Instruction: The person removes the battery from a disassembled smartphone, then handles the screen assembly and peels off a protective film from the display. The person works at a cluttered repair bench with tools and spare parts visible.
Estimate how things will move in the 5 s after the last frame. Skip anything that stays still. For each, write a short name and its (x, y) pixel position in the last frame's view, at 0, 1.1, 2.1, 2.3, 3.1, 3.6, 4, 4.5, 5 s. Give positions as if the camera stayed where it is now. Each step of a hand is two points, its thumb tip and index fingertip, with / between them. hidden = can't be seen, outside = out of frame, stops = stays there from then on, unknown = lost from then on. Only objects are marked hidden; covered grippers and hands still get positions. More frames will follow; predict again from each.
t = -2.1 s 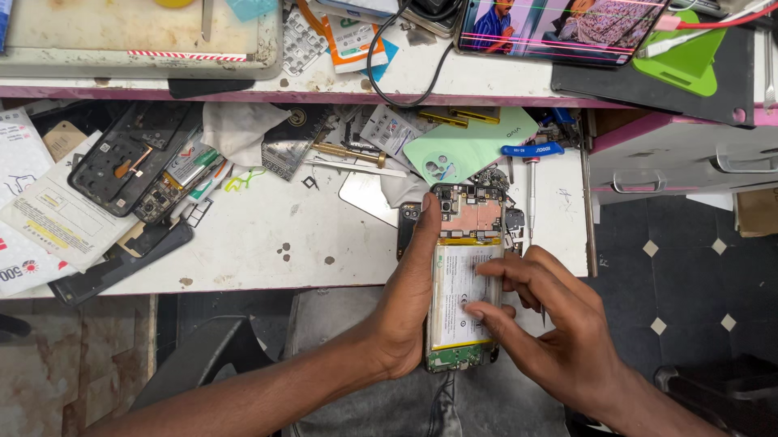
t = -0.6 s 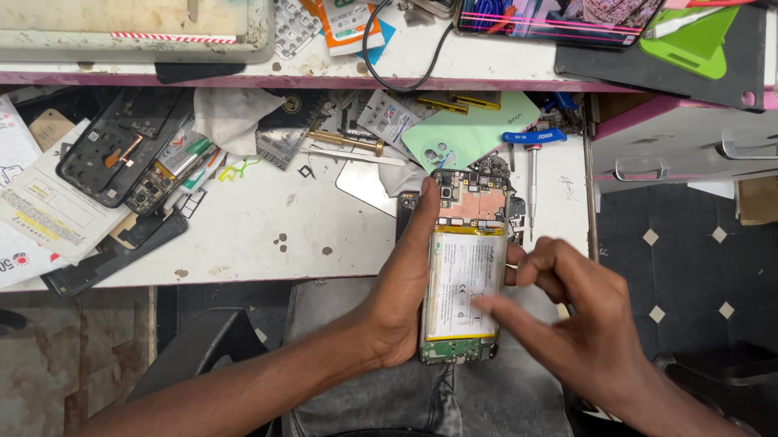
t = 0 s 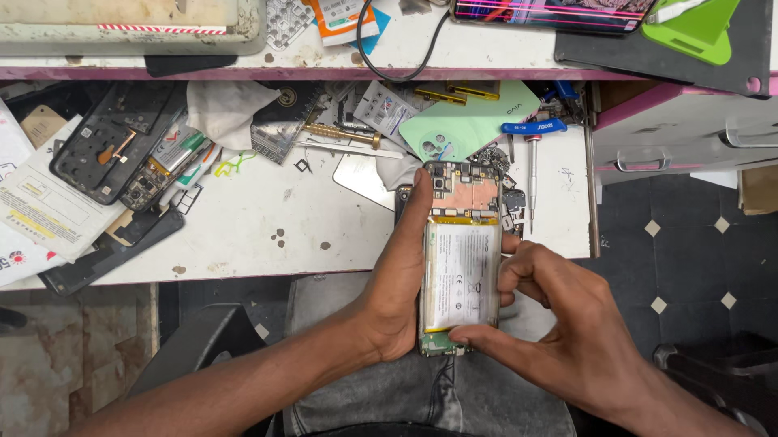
opened smartphone chassis: (462, 259) (457, 264) (465, 254) (472, 254) (470, 280) stops
white phone battery with yellow edges: (462, 276) (457, 277) (466, 269) (472, 272) (471, 297) stops
left hand: (411, 175)/(504, 209) (412, 181)/(494, 224) (419, 171)/(494, 197) (428, 178)/(505, 195) (453, 198)/(525, 237) (449, 225)/(506, 243) (453, 224)/(510, 252) (458, 225)/(516, 257) (447, 215)/(518, 252)
right hand: (467, 334)/(504, 288) (474, 345)/(473, 319) (580, 201)/(576, 188) (577, 200)/(576, 186) (509, 279)/(502, 253) (500, 277)/(516, 283) (502, 278)/(523, 298) (517, 278)/(525, 294) (522, 273)/(524, 284)

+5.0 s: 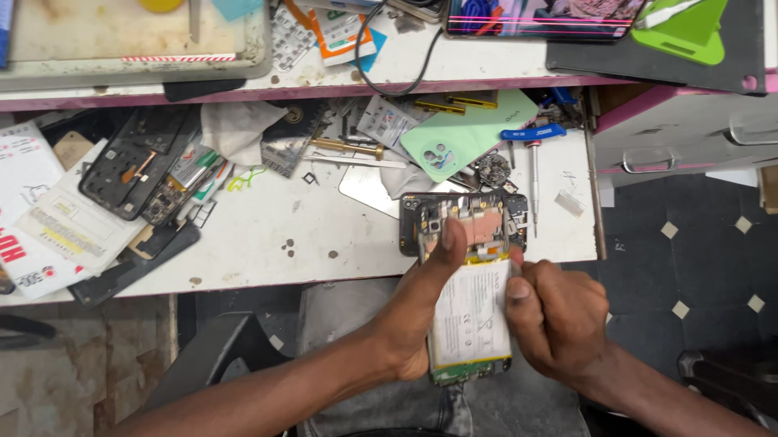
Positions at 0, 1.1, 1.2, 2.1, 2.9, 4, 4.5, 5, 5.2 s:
opened smartphone chassis: (467, 289) (468, 292) (467, 292) (459, 273) (458, 287) (447, 268) stops
white phone battery with yellow edges: (470, 311) (471, 318) (469, 318) (478, 314) (643, 198) (586, 189) (580, 190) (566, 189) (566, 189)
left hand: (442, 226)/(516, 261) (426, 214)/(514, 236) (425, 214)/(511, 232) (416, 196)/(490, 213) (485, 255)/(497, 241) (476, 277)/(475, 236) (479, 276)/(476, 239) (476, 274)/(474, 238) (470, 276)/(472, 240)
right hand: (520, 280)/(523, 291) (516, 281)/(507, 255) (513, 283)/(501, 260) (507, 323)/(528, 271) (668, 179)/(638, 168) (607, 184)/(590, 178) (611, 183)/(585, 171) (619, 181)/(608, 167) (612, 184)/(601, 154)

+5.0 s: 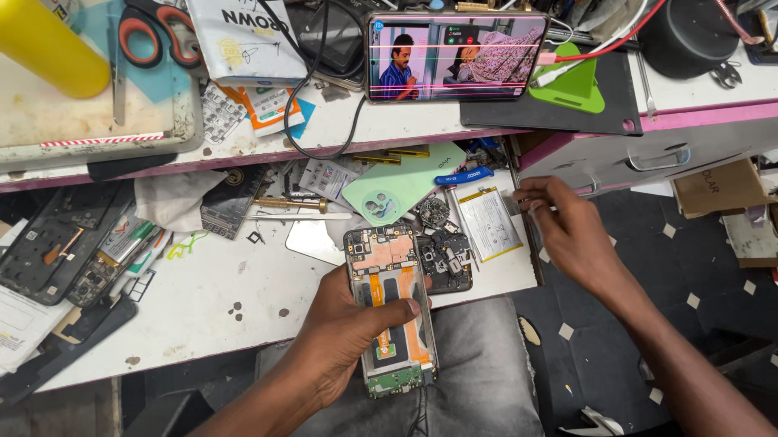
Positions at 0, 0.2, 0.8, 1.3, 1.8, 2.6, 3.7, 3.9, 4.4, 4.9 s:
opened smartphone chassis: (390, 310) (390, 310) (424, 305) (423, 304) (425, 308) (425, 310) (428, 316) (430, 314) (429, 296) (437, 291)
left hand: (416, 309)/(413, 274) (411, 313)/(412, 276) (418, 303)/(430, 278) (407, 291)/(417, 270) (415, 297)/(425, 276) (399, 293)/(390, 251) (394, 288)/(393, 263) (398, 291)/(396, 258) (419, 312)/(404, 271) (423, 326)/(417, 276)
right hand: (536, 204)/(526, 192) (530, 208)/(517, 182) (442, 311)/(467, 297) (457, 309)/(463, 301) (438, 316)/(427, 284) (436, 337)/(428, 294) (439, 353)/(434, 291) (451, 328)/(443, 299) (440, 318)/(423, 289) (434, 326)/(415, 299)

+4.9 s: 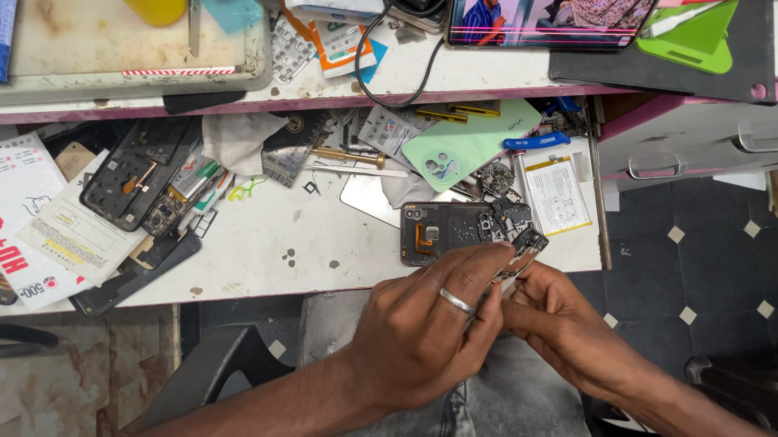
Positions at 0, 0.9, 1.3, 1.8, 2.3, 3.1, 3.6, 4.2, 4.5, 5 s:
opened smartphone chassis: (511, 267) (487, 285) (486, 275) (501, 266) (495, 268) (490, 273) stops
left hand: (499, 301)/(503, 247) (450, 249)/(447, 208) (453, 236)/(455, 207) (491, 274)/(496, 228) (484, 266)/(485, 211) (479, 267)/(480, 205) (479, 266)/(473, 208) (477, 265)/(470, 208) (476, 269)/(465, 211) (476, 269)/(475, 210)
right hand: (497, 303)/(477, 273) (510, 298)/(490, 265) (521, 291)/(498, 257) (504, 314)/(497, 251) (488, 316)/(485, 264) (492, 315)/(491, 270) (491, 315)/(492, 267) (494, 314)/(491, 271) (489, 318)/(486, 270) (488, 321)/(484, 269)

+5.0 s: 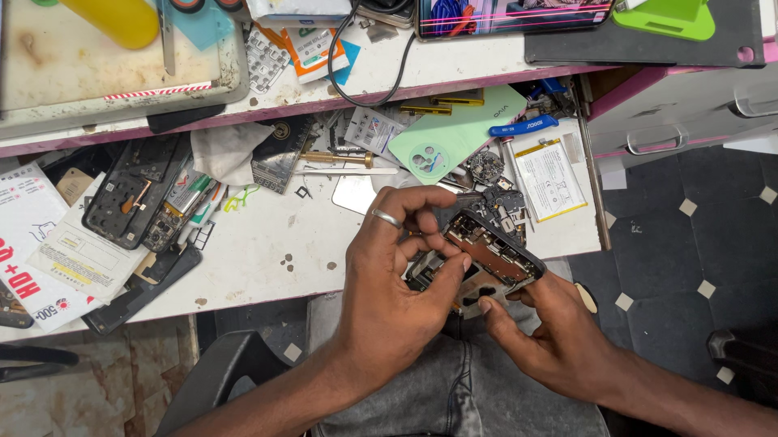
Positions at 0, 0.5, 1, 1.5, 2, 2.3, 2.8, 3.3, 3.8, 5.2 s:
opened smartphone chassis: (477, 265) (480, 261) (476, 264) (481, 259) (483, 263) (480, 266) (484, 294) (488, 298) (481, 285) (482, 268)
left hand: (464, 259)/(457, 200) (468, 255)/(454, 202) (465, 257)/(457, 200) (468, 258)/(461, 210) (463, 251)/(456, 235) (435, 264)/(449, 232) (441, 280)/(458, 248) (448, 285)/(458, 251) (456, 280)/(458, 263) (485, 239)/(465, 200)
right hand: (485, 309)/(479, 258) (488, 305)/(484, 260) (485, 309)/(479, 259) (497, 295)/(484, 246) (499, 294)/(489, 245) (495, 309)/(489, 265) (498, 310)/(472, 255) (509, 308)/(476, 255) (506, 303)/(480, 266) (519, 279)/(496, 243)

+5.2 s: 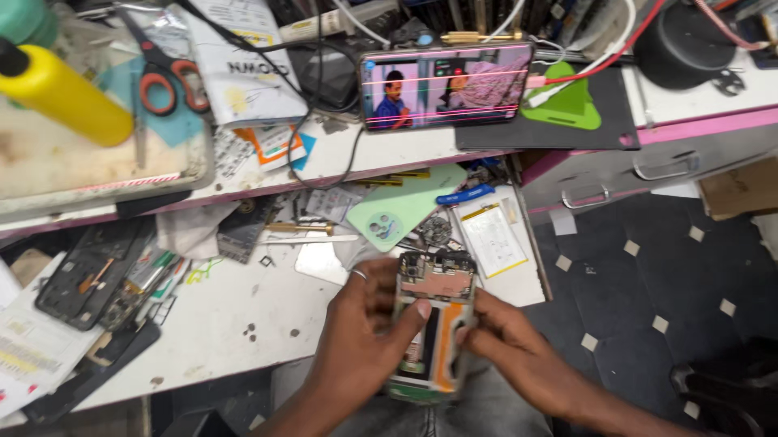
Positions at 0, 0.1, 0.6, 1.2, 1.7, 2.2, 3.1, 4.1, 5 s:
opened smartphone chassis: (432, 328) (424, 330) (416, 339) (423, 330) (433, 345) (430, 349) (433, 350) (435, 342) (395, 279)
left hand: (428, 303)/(409, 268) (430, 314)/(428, 305) (420, 303)/(422, 298) (419, 304)/(419, 288) (433, 318)/(437, 314) (435, 323)/(438, 321) (440, 326)/(441, 313) (434, 328)/(432, 299) (374, 281)/(362, 249)
right hand: (466, 334)/(444, 300) (457, 338)/(435, 308) (526, 223)/(518, 192) (490, 273)/(481, 245) (457, 311)/(444, 295) (455, 314)/(445, 298) (453, 319)/(447, 295) (446, 318)/(445, 293) (447, 341)/(430, 309)

